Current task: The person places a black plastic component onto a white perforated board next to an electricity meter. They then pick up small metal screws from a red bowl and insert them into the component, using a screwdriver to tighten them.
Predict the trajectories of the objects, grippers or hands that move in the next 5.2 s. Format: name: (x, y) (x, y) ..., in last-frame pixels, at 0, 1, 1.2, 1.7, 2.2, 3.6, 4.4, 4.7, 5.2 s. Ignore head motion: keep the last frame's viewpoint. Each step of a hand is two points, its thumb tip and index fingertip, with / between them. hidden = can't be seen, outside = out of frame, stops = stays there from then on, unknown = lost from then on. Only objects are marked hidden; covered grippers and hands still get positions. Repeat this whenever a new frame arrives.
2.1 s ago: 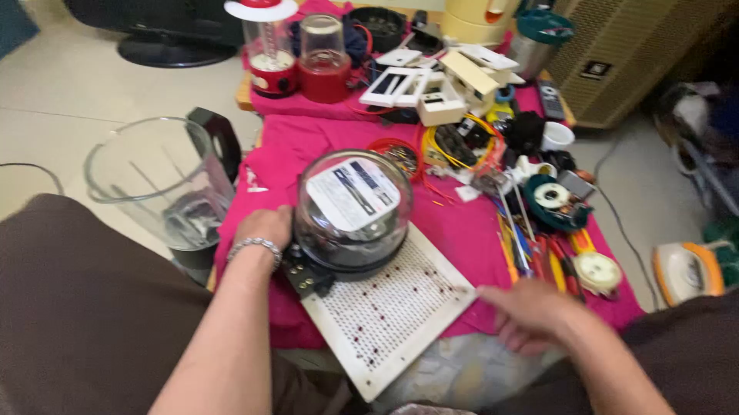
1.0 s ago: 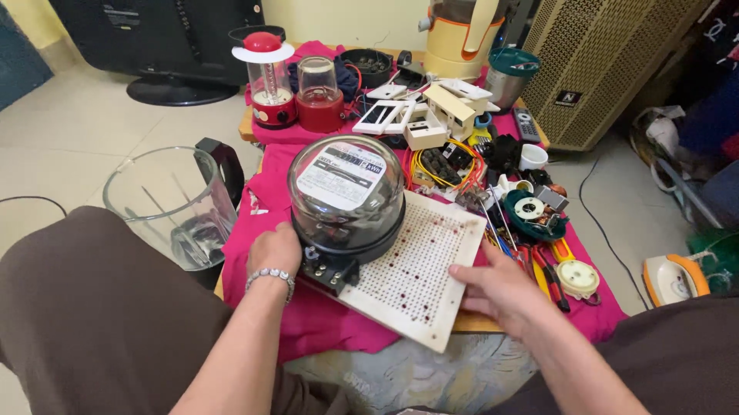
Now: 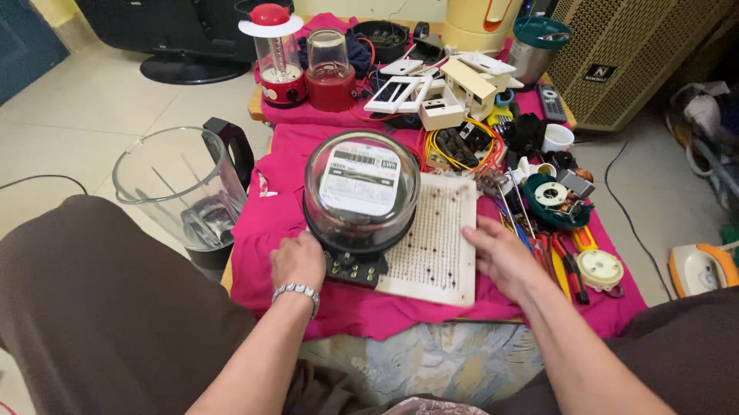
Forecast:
black rectangular plastic component: (453, 146) (453, 146) (453, 146) (453, 146) (453, 146) (451, 142) (486, 149) (464, 244) (461, 262)
left hand: (301, 234)/(298, 252) (302, 246)/(291, 260) (283, 198)/(288, 217) (302, 176)/(311, 189) (298, 183)/(318, 191) (456, 260)/(460, 232) (439, 269)/(445, 246) (402, 275)/(404, 273) (446, 300)/(431, 266)
right hand: (460, 228)/(466, 216) (461, 229)/(466, 221) (463, 234)/(468, 223) (455, 241)/(461, 219) (452, 237)/(465, 219) (467, 153)/(477, 157) (507, 155)/(531, 138) (491, 232)/(498, 219) (486, 262)/(496, 257)

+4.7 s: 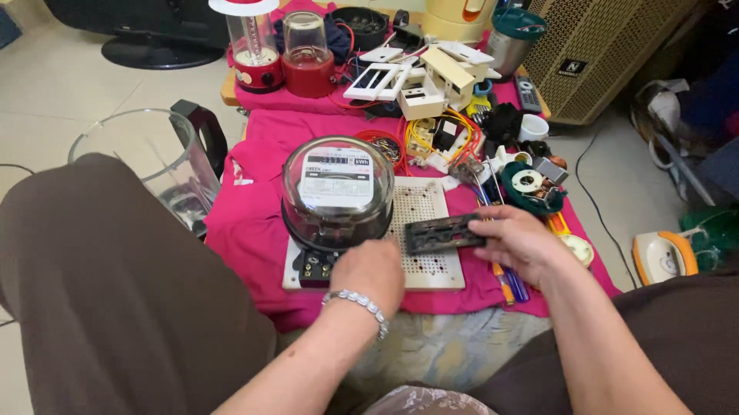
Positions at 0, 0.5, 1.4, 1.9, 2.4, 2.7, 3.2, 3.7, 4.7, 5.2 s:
black rectangular plastic component: (445, 234) (440, 250) (426, 245) stops
left hand: (384, 265)/(386, 263) (427, 289)/(413, 256) (408, 277)/(407, 245) stops
right hand: (470, 223)/(477, 211) (465, 252)/(474, 248) (433, 254)/(446, 233) (438, 252)/(444, 234) (441, 254)/(443, 233) stops

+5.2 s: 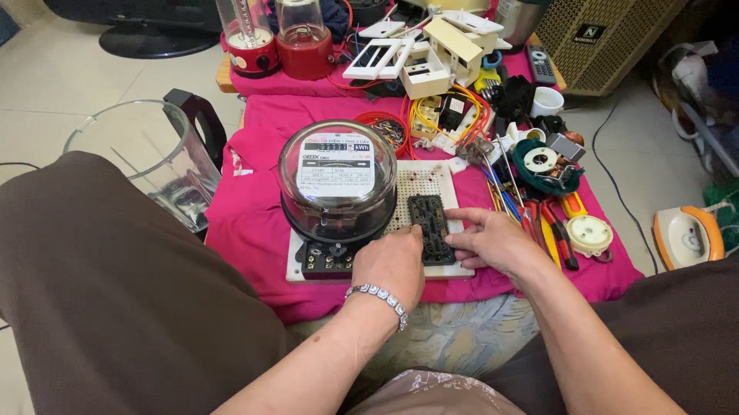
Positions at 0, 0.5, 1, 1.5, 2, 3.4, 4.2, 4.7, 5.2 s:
left hand: (409, 262)/(412, 230) (409, 261)/(412, 229) (407, 260)/(412, 229) (408, 261)/(413, 228) (407, 257)/(417, 223) (417, 260)/(418, 246) (419, 271)/(410, 250) stops
right hand: (448, 240)/(449, 213) (447, 240)/(449, 213) (447, 241)/(449, 213) (446, 239)/(449, 213) (448, 233)/(450, 210) (450, 250)/(446, 229) stops

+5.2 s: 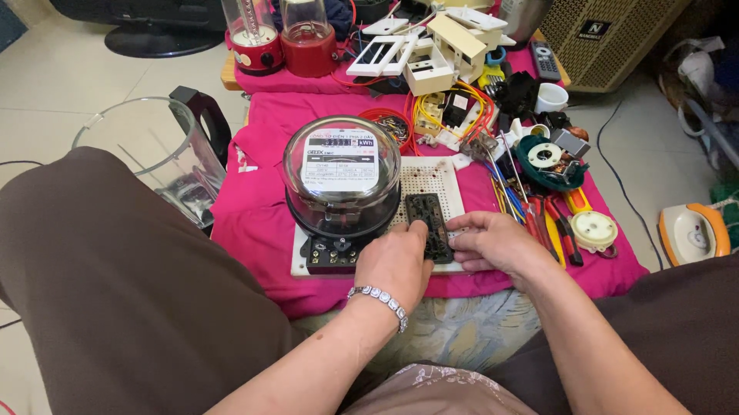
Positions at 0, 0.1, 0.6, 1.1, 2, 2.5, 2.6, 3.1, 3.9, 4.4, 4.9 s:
black rectangular plastic component: (428, 228) (427, 228) (436, 224) (450, 228) stops
left hand: (423, 266)/(415, 245) (422, 265)/(415, 245) (433, 264)/(423, 241) (447, 268)/(443, 235) (444, 267)/(442, 240) (446, 265)/(441, 239) (446, 265)/(441, 239) (445, 267)/(439, 246) (450, 261)/(442, 234) (454, 263)/(442, 241) (455, 262)/(443, 242)
right hand: (454, 245)/(450, 227) (452, 244)/(449, 226) (465, 234)/(457, 221) (481, 239)/(472, 224) stops

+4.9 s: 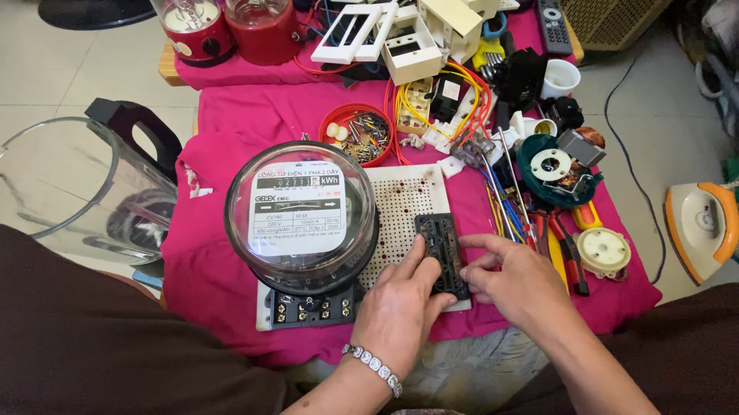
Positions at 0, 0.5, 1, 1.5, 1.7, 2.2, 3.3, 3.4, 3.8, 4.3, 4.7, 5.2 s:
black rectangular plastic component: (441, 256) (442, 255) (436, 248) (442, 244) (459, 226) (450, 235) (436, 254) (433, 254) (432, 254) stops
left hand: (444, 304)/(429, 282) (447, 303)/(431, 275) (448, 302)/(427, 274) (445, 299)/(430, 267) (423, 280)/(419, 253) (402, 288)/(418, 239) (407, 316)/(413, 266) (407, 314)/(412, 262) (407, 313)/(409, 259) (412, 325)/(420, 264) (409, 322)/(419, 265) (408, 318)/(418, 266)
right hand: (468, 276)/(463, 248) (471, 274)/(467, 245) (463, 268)/(455, 232) (471, 259)/(460, 228) (485, 240)/(477, 216) (471, 248)/(477, 218) (456, 268)/(460, 238) stops

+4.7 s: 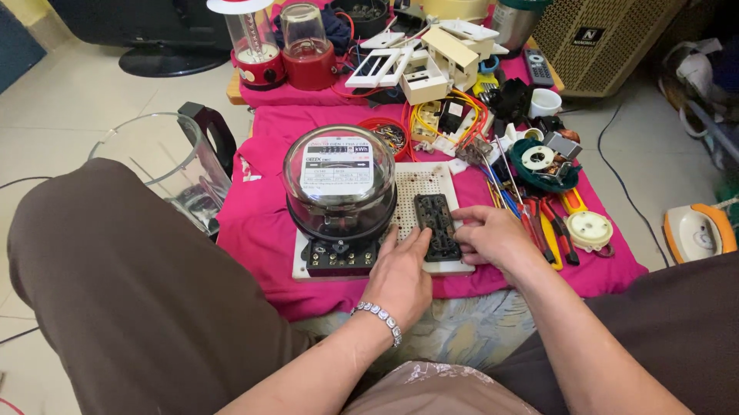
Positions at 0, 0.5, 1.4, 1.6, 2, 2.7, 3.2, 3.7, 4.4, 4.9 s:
left hand: (419, 273)/(427, 230) (418, 269)/(426, 229) (419, 267)/(425, 228) (420, 267)/(424, 229) (420, 269)/(424, 229) (417, 270)/(423, 232) (424, 265)/(424, 233) (422, 261)/(423, 234) (431, 263)/(427, 231) (437, 264)/(430, 232)

